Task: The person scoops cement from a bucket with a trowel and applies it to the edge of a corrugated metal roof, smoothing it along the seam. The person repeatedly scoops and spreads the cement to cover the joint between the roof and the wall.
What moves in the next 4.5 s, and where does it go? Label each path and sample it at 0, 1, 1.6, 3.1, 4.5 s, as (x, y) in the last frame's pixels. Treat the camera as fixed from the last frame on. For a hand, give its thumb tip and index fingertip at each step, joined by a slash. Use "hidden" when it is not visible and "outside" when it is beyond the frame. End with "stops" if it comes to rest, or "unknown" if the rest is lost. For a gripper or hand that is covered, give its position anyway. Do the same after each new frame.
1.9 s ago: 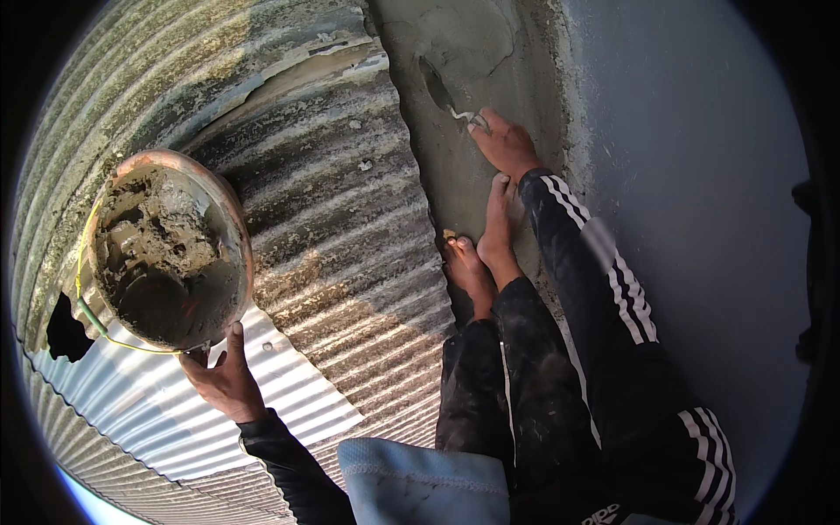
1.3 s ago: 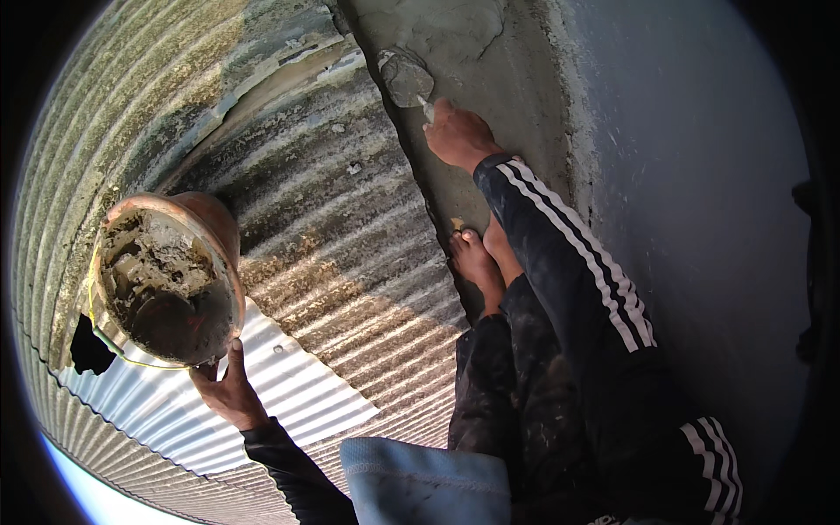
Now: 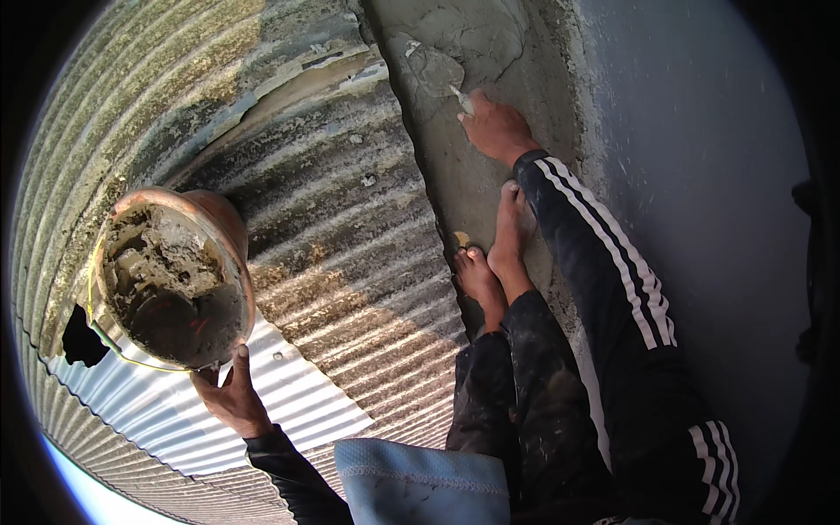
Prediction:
cement trowel: (444, 79) (450, 146) (436, 87) (494, 36) (215, 315)
right hand: (473, 115)/(486, 105) (470, 177)/(484, 168) (457, 118)/(473, 107) (493, 77)/(508, 75) (279, 321)/(281, 292)

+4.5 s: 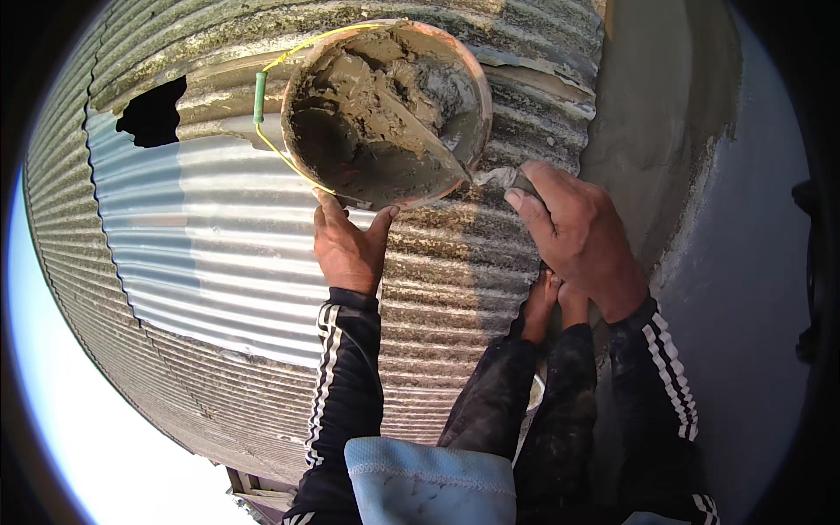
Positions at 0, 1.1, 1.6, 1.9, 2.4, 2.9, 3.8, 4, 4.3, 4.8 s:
cement trowel: (453, 160) (486, 189) (640, 208) (610, 225) (623, 196) (647, 180) (606, 233) (627, 208) (653, 167) (588, 200)
orange cement bucket with yellow handle: (386, 115) (383, 112) (372, 112) stops
left hand: (393, 210)/(339, 194) (381, 208)/(337, 192) (367, 205)/(337, 196) (363, 204)/(339, 194) (359, 204)/(335, 195) (356, 205)/(336, 194) (354, 205)/(334, 195) (357, 203)/(337, 194) stops
right hand: (525, 199)/(532, 185) (530, 233)/(512, 228) (622, 236)/(633, 240) (593, 255)/(604, 256) (606, 230)/(614, 234) (621, 207)/(629, 212) (588, 262)/(597, 265) (602, 238)/(609, 242) (634, 196)/(636, 201) (593, 237)/(600, 232)

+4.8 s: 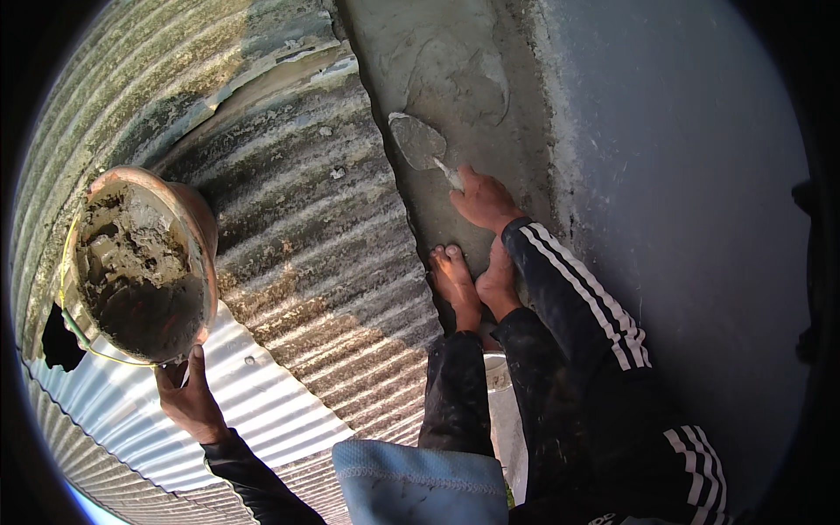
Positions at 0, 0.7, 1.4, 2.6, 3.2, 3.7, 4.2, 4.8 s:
cement trowel: (428, 151) (424, 149) (122, 277) (502, 157) (498, 143) (493, 126) (468, 137) (454, 156)
left hand: (192, 347)/(176, 345) (197, 343)/(178, 345) (212, 334)/(162, 350) (194, 342)/(178, 344) stops
right hand: (458, 186)/(466, 173) (456, 184)/(465, 168) (141, 307)/(156, 300) (506, 200)/(521, 195) (489, 193)/(503, 188) (485, 178)/(500, 173) (466, 187)/(480, 180) (473, 202)/(485, 190)

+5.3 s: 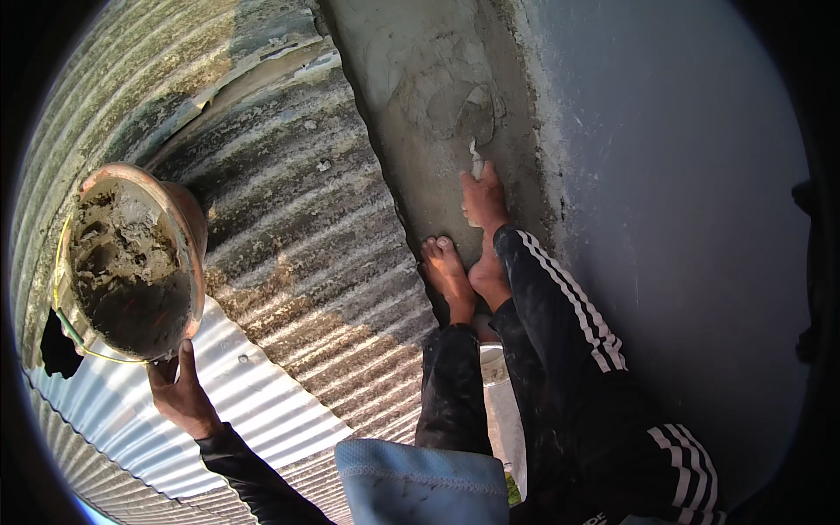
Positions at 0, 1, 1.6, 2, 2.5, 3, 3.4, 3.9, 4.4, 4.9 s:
cement trowel: (475, 127) (482, 89) (476, 150) (433, 192) (131, 290) (122, 321) (325, 250) (411, 162) (408, 156) (400, 132)
left hand: (181, 341)/(166, 338) (183, 342)/(167, 342) (181, 341)/(133, 354) (199, 333)/(128, 354) (203, 326)/(130, 347) (195, 332)/(131, 348) (195, 335)/(127, 347) (184, 341)/(125, 334) stops
right hand: (456, 182)/(470, 179) (477, 139)/(489, 132) (482, 202)/(490, 190) (455, 252)/(466, 225) (152, 307)/(176, 295) (140, 328)/(163, 343) (379, 278)/(367, 281) (434, 207)/(445, 197) (429, 205)/(438, 195) (422, 177)/(433, 167)

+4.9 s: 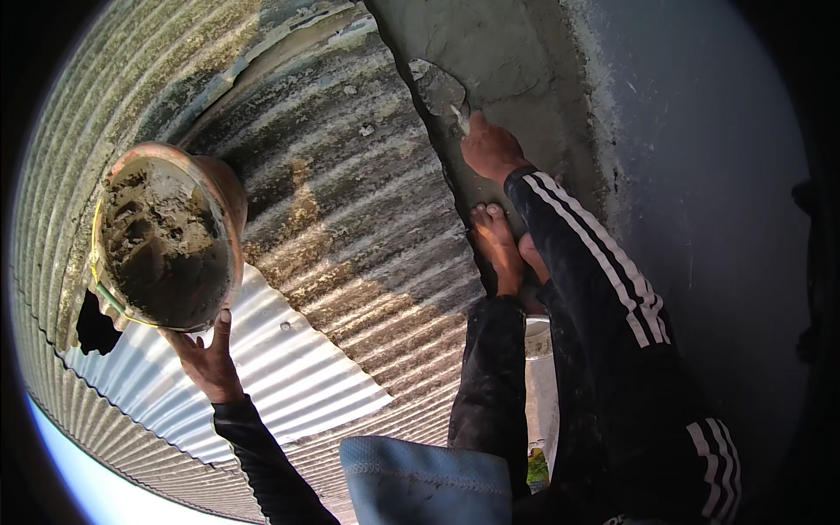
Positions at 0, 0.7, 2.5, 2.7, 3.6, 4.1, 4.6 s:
cement trowel: (445, 96) (471, 72) (465, 116) (452, 98) (543, 121) (546, 151) (403, 147)
orange cement bucket with yellow handle: (172, 236) (172, 236) (171, 236) (169, 236) (172, 233) (183, 226) (190, 231)
left hand: (224, 312)/(161, 303) (224, 313)/(160, 308) (224, 312)/(162, 311) (224, 312)/(160, 309) (226, 307)/(161, 317) (239, 303)/(173, 312) (232, 314)/(178, 316)
right hand: (470, 142)/(481, 132) (505, 111)/(510, 105) (512, 182)/(514, 164) (486, 133)/(491, 123) (539, 165)/(552, 167) (551, 215)/(568, 205) (456, 229)/(467, 186)

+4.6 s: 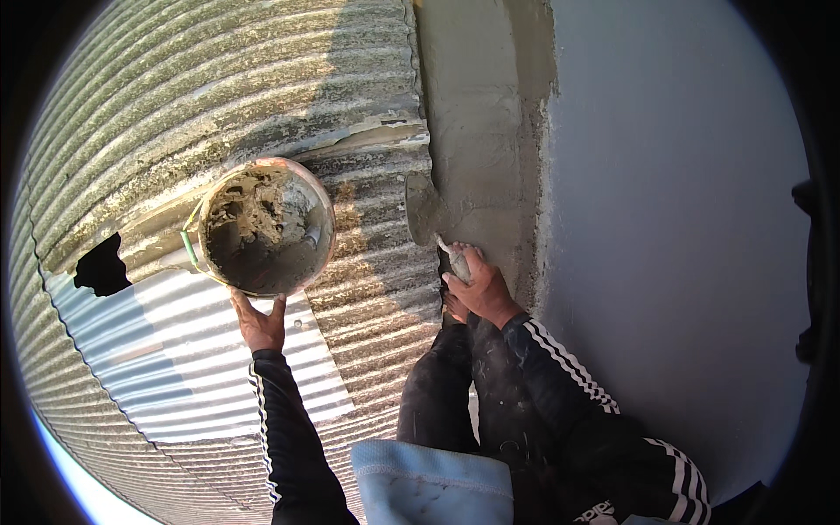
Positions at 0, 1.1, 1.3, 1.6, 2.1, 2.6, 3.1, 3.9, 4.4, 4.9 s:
cement trowel: (433, 228) (318, 156) (315, 147) (309, 141) (298, 140) (294, 144) (299, 145) (304, 134) (306, 130) (323, 151)
orange cement bucket with yellow handle: (268, 227) (271, 209) (262, 201) (258, 199) (251, 196) (250, 197) (254, 197) (254, 190) (253, 185) (266, 198)
white water bucket with a brush inside: hidden (473, 356) (472, 353) (470, 343) (476, 359) (477, 377) (476, 386) (474, 396) stops
left hand: (281, 296)/(231, 284) (469, 386)/(468, 400) (479, 370)/(476, 375) (483, 363)/(474, 361) (488, 380)/(479, 377) (486, 396)/(476, 394) (474, 413)/(469, 414) (478, 329)/(459, 339) (476, 333)/(464, 348) (444, 348)/(437, 345)
right hand: (450, 276)/(459, 256) (322, 184)/(326, 166) (320, 171)/(324, 152) (310, 168)/(317, 147) (301, 165)/(319, 142) (297, 170)/(315, 141) (303, 172)/(313, 142) (306, 159)/(316, 133) (310, 153)/(319, 130) (327, 171)/(326, 155)

